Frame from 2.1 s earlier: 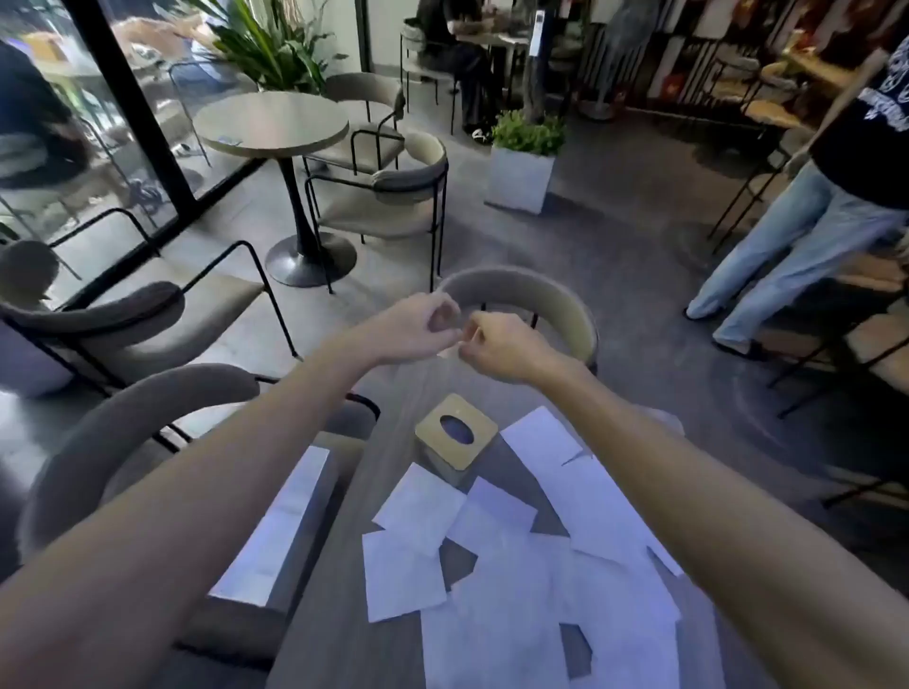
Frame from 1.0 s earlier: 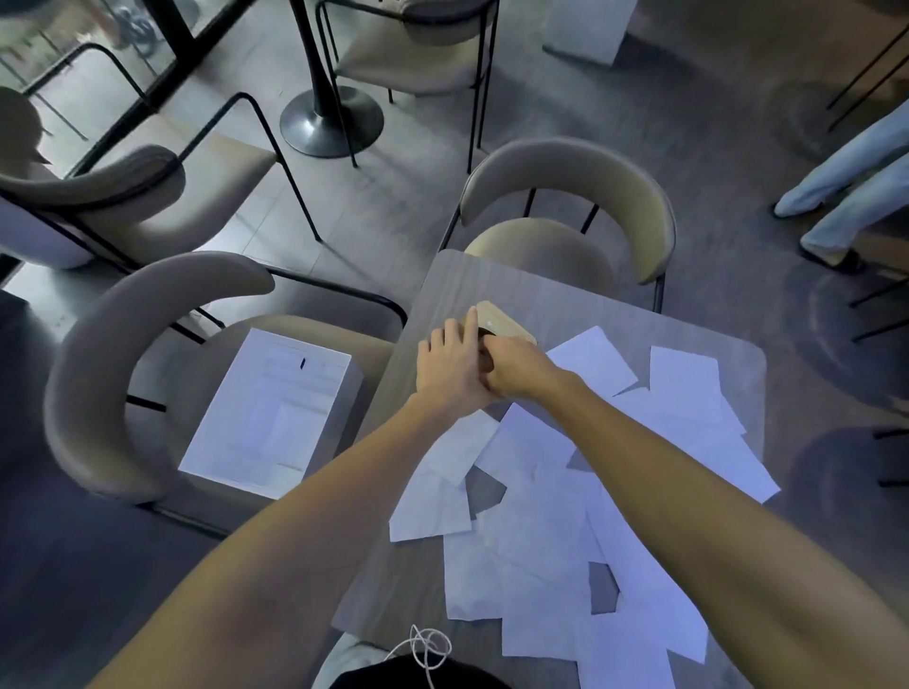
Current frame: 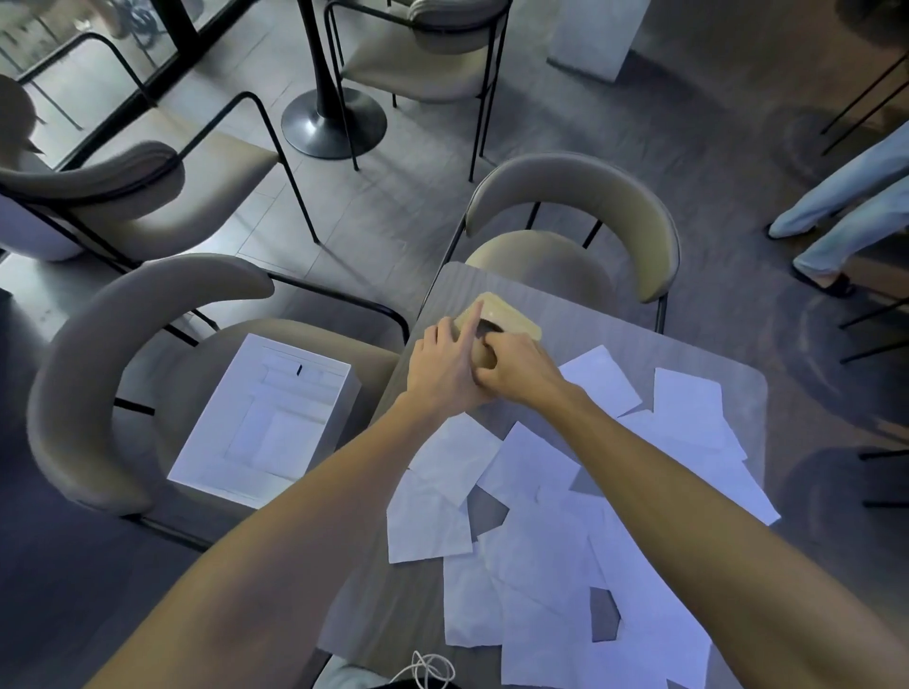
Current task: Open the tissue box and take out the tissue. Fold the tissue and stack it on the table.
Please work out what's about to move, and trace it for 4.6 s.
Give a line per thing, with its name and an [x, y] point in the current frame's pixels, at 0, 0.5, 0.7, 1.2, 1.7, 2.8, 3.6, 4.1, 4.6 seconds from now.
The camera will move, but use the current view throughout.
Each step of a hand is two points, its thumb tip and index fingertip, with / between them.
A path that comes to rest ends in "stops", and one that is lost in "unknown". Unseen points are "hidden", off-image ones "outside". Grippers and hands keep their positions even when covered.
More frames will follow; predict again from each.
grey tissue box: [479, 358] [469, 315] stops
wooden lid with oval slot: [497, 327] [551, 323] [536, 331] stops
white tissue: [528, 469] [528, 469] [528, 469] [528, 469] [528, 469] [531, 451] [518, 446] [522, 444] [516, 454]
left hand: [495, 384]/[471, 300] [502, 349]/[430, 296] [503, 348]/[431, 294] [513, 349]/[434, 295] [490, 373]/[479, 334] [517, 459]/[510, 420] [505, 442]/[506, 411] [506, 424]/[498, 392] [500, 433]/[497, 402]
right hand: [479, 362]/[487, 357] [535, 358]/[545, 353] [539, 366]/[540, 356] [533, 355]/[522, 329] [543, 388]/[537, 382] [538, 432]/[546, 413] [555, 453]/[539, 433] [546, 440]/[554, 449] [550, 442]/[558, 457]

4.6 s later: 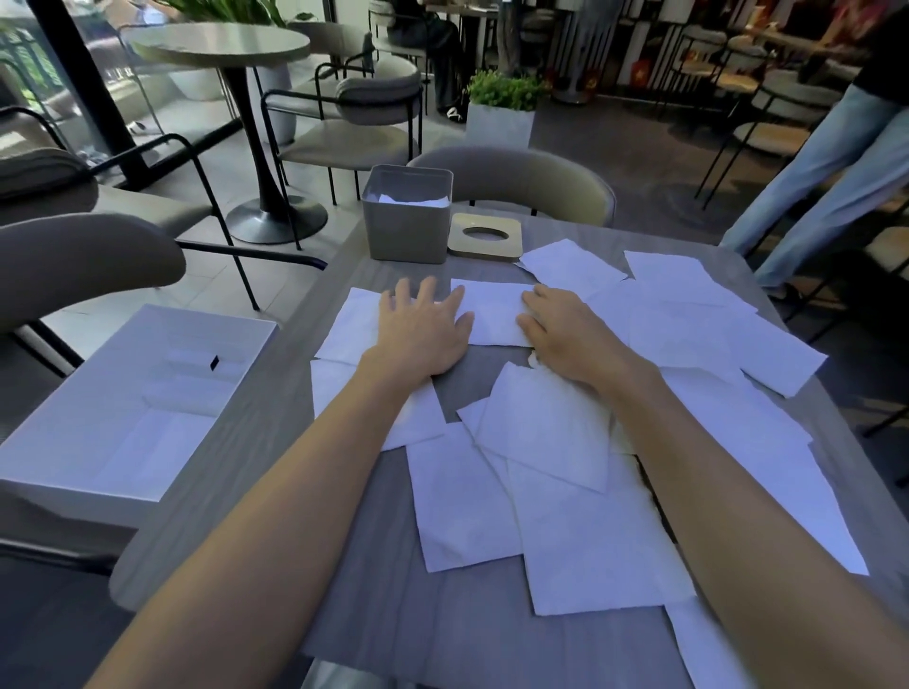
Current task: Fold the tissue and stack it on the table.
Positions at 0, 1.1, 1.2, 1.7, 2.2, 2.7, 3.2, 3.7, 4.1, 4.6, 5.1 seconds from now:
white tissue: [358, 327] [394, 287] [423, 271] [488, 305] [490, 312] [493, 307] [495, 306] [492, 310] stops
left hand: [464, 309]/[456, 288] [364, 275]/[362, 245] [388, 264]/[378, 230] [452, 283]/[452, 243] [432, 291]/[460, 268] [425, 285]/[430, 278] [433, 296]/[450, 296] [439, 295]/[449, 288] [434, 295]/[448, 299] [460, 288]/[467, 272] [463, 313]/[470, 287]
right hand: [528, 313]/[542, 329] [437, 275]/[435, 243] [464, 261]/[469, 223] [526, 300]/[529, 294] [525, 319]/[531, 317] [538, 302]/[530, 305] [549, 306]/[531, 308] [550, 306]/[529, 317] [550, 307]/[527, 317] [534, 308]/[532, 300] [524, 318]/[521, 321]

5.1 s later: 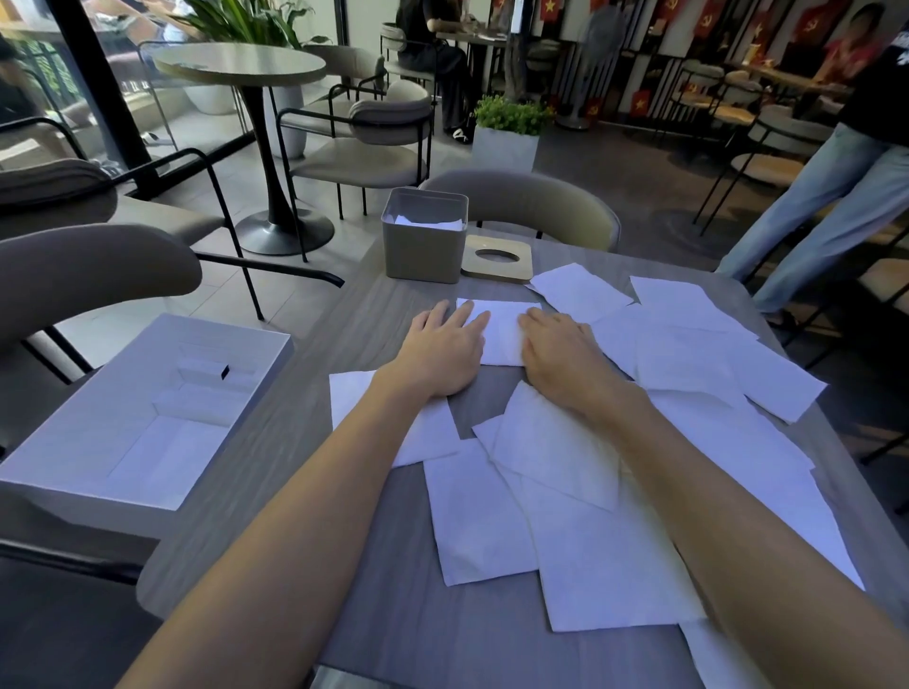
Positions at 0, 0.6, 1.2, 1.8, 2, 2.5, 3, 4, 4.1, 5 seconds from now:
white tissue: [396, 418] [396, 418] [394, 424] [393, 419] [404, 387] [503, 322] [517, 329] [515, 339] stops
left hand: [476, 332]/[482, 307] [494, 347]/[479, 307] [434, 338]/[442, 339] [387, 388]/[360, 388] [391, 351]/[375, 359] [469, 287]/[452, 276] [476, 301]/[462, 285] [481, 332]/[460, 308] [483, 332]/[460, 311] [498, 342]/[497, 317]
right hand: [535, 339]/[532, 342] [520, 342]/[521, 340] [442, 365]/[444, 353] [433, 382]/[449, 381] [460, 346]/[454, 352] [543, 302]/[540, 293] [551, 310]/[540, 314] [546, 362]/[548, 344] [545, 362]/[546, 337] [551, 341]/[540, 336]

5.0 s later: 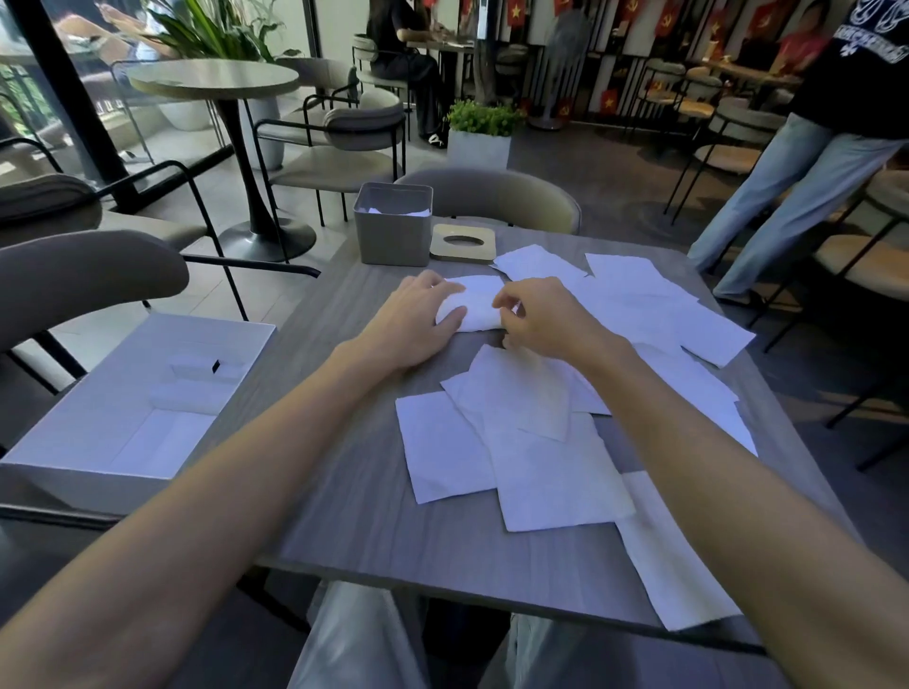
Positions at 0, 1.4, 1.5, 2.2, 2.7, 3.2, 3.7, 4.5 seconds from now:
white tissue: [517, 389] [494, 363] [495, 359] [475, 345] [470, 338] [467, 337] [462, 329] [467, 296]
left hand: [460, 309]/[460, 290] [477, 306]/[478, 316] [469, 307]/[470, 315] [451, 304]/[454, 305] [445, 300]/[448, 300] [445, 300]/[446, 300] [438, 287]/[441, 295] [436, 268]/[444, 273]
right hand: [507, 306]/[499, 304] [499, 316]/[491, 307] [501, 307]/[495, 301] [511, 295]/[506, 297] [492, 298]/[486, 292] [498, 286]/[488, 285] [494, 290]/[487, 282] [501, 256]/[494, 268]

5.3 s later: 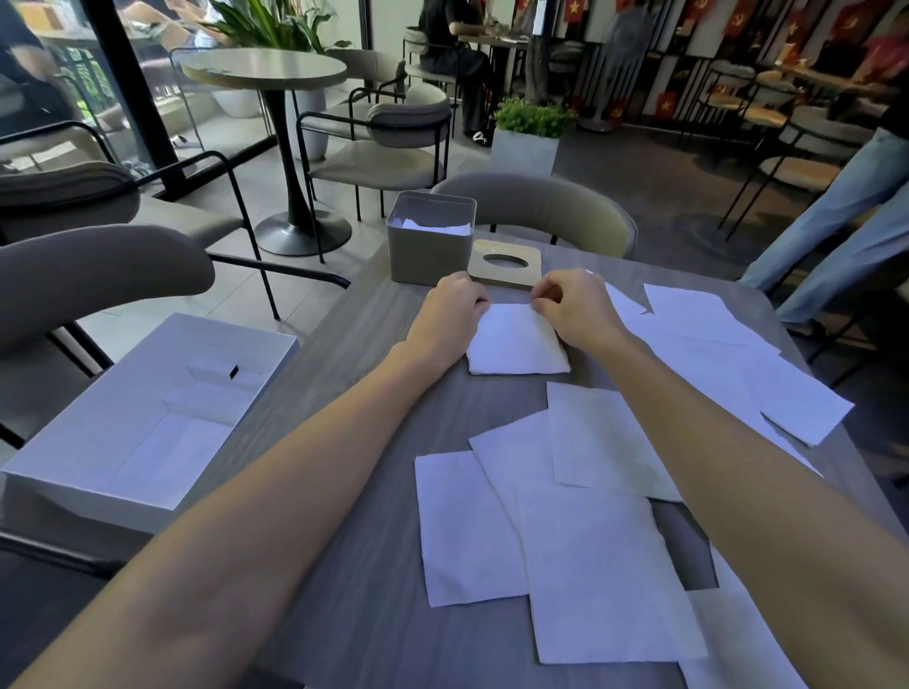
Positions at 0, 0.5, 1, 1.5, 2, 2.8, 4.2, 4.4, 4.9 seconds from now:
white tissue: [606, 439] [606, 439] [606, 439] [606, 439] [608, 441] [558, 404] [508, 334] stops
left hand: [473, 301]/[475, 317] [483, 294]/[488, 291] [513, 349]/[504, 315] [511, 353]/[507, 328] [569, 396]/[569, 376] [522, 354]/[525, 343] [485, 312]/[480, 296] [502, 330]/[492, 323] [497, 342]/[478, 310]
right hand: [541, 297]/[534, 295] [543, 293]/[534, 291] [545, 343]/[537, 349] [565, 349]/[556, 338] [571, 411]/[581, 383] [581, 377]/[611, 392] [549, 316]/[541, 302] [513, 326]/[502, 327] [522, 348]/[507, 323]

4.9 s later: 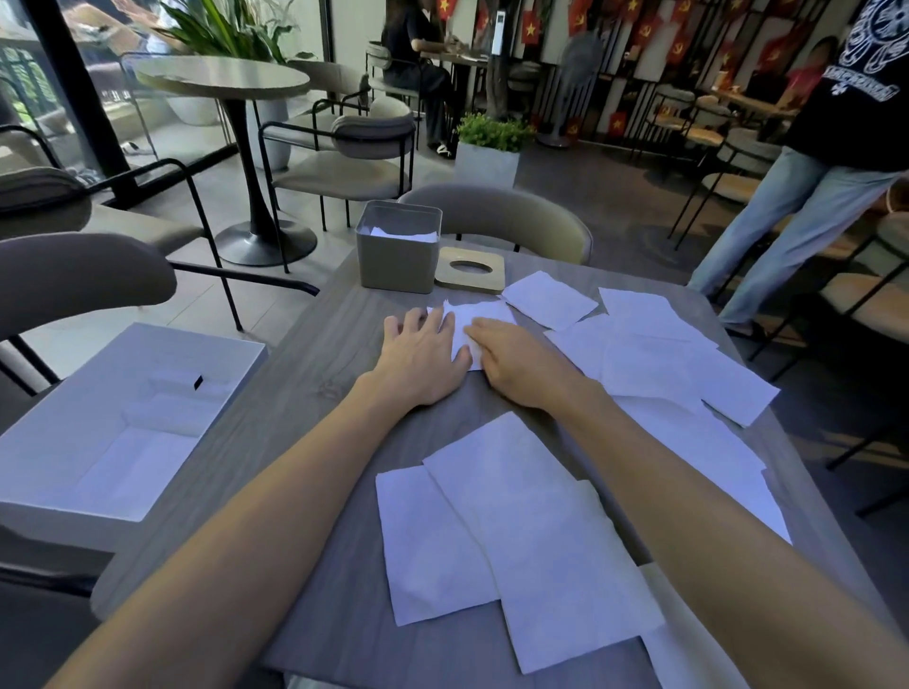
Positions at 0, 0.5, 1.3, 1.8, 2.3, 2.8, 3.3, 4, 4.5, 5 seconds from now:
white tissue: [497, 470] [497, 470] [470, 391] [464, 324] [477, 332] [476, 337] [476, 337] [476, 337] [476, 337] hidden
white tissue: [435, 544] [435, 544] [435, 544] [435, 544] [435, 544] [435, 544] [435, 544] [435, 544] [443, 527] [462, 366]
left hand: [464, 343]/[446, 313] [463, 343]/[458, 348] [467, 364]/[456, 380] [434, 308]/[430, 326] [448, 321]/[436, 295] [457, 322]/[468, 300] [434, 327]/[418, 305] [445, 345]/[442, 364] [468, 412]/[444, 432] [432, 326]/[422, 311]
right hand: [488, 348]/[473, 325] [504, 360]/[494, 354] [517, 339]/[517, 349] [501, 315]/[506, 326] [508, 324]/[515, 320] [510, 325]/[509, 309] [524, 345]/[518, 337] [477, 378]/[466, 378] [469, 452]/[486, 455] [510, 332]/[512, 313]

